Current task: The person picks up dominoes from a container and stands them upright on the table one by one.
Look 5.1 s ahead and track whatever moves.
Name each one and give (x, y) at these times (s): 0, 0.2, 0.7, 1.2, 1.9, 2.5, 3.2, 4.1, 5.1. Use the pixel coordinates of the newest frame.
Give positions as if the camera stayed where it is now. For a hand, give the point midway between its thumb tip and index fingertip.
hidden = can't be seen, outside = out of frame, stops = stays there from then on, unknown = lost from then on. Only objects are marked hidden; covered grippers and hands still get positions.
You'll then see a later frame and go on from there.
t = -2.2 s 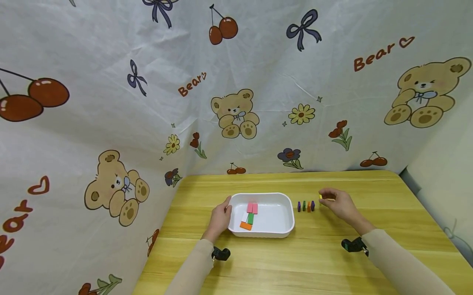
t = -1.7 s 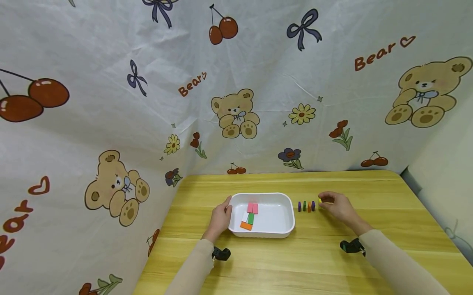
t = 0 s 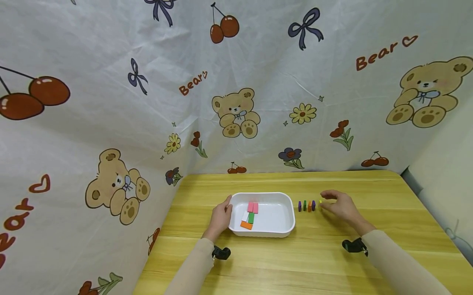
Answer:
right hand: (324, 200) (323, 199) (314, 198) (304, 199) (287, 201) (276, 204) (266, 207) (259, 211) (257, 214)

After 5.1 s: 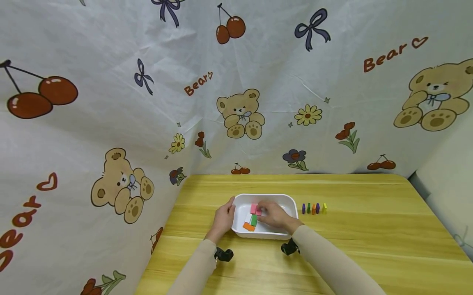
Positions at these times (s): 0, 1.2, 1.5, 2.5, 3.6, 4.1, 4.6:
pink domino: (259, 211) (264, 213) (264, 213) (263, 213) (267, 207) (272, 202) (280, 201)
right hand: (260, 216) (266, 216) (267, 217) (266, 216) (268, 210) (274, 205) (282, 204)

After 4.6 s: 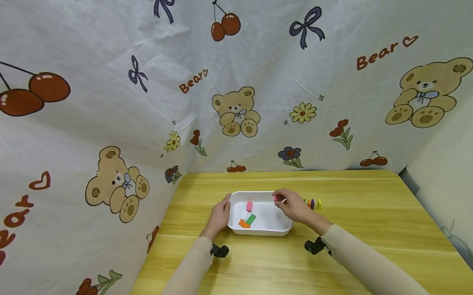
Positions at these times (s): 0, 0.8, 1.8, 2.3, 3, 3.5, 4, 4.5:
pink domino: (276, 197) (295, 196) (301, 206) (301, 211) (300, 214) (300, 214) stops
right hand: (278, 201) (297, 197) (303, 208) (303, 213) (303, 216) (302, 216) (303, 212) (299, 213)

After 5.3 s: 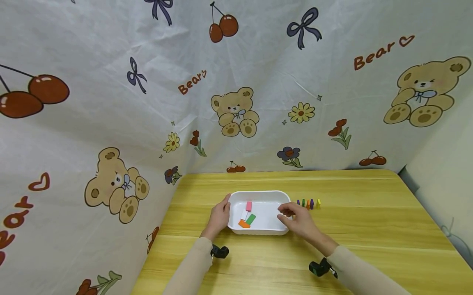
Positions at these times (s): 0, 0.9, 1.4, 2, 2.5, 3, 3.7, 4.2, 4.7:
right hand: (282, 215) (265, 214) (260, 213) (255, 213) (252, 217) (250, 222) stops

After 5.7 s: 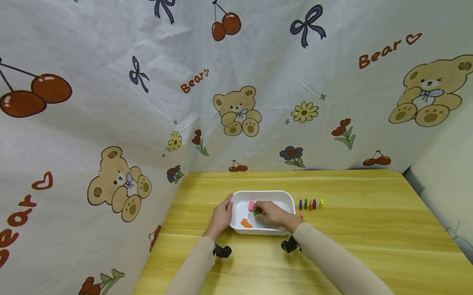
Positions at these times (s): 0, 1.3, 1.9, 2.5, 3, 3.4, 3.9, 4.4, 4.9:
green domino: (256, 212) (267, 209) (279, 205) (289, 204) (300, 204) (305, 205) (307, 208) (307, 210) (306, 213)
right hand: (258, 216) (270, 212) (281, 208) (292, 206) (302, 205) (308, 207) (311, 209) (310, 213) (309, 215)

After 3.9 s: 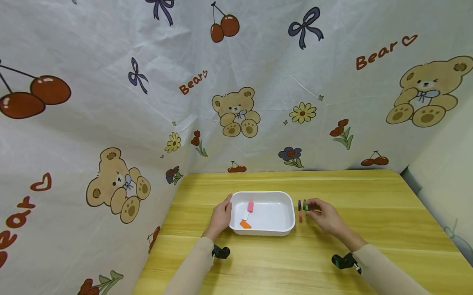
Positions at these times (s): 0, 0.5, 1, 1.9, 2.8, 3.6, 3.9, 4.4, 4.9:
right hand: (310, 209) (309, 213) (308, 215) (307, 216) (307, 213) (290, 217) (283, 216) (275, 215) (268, 214)

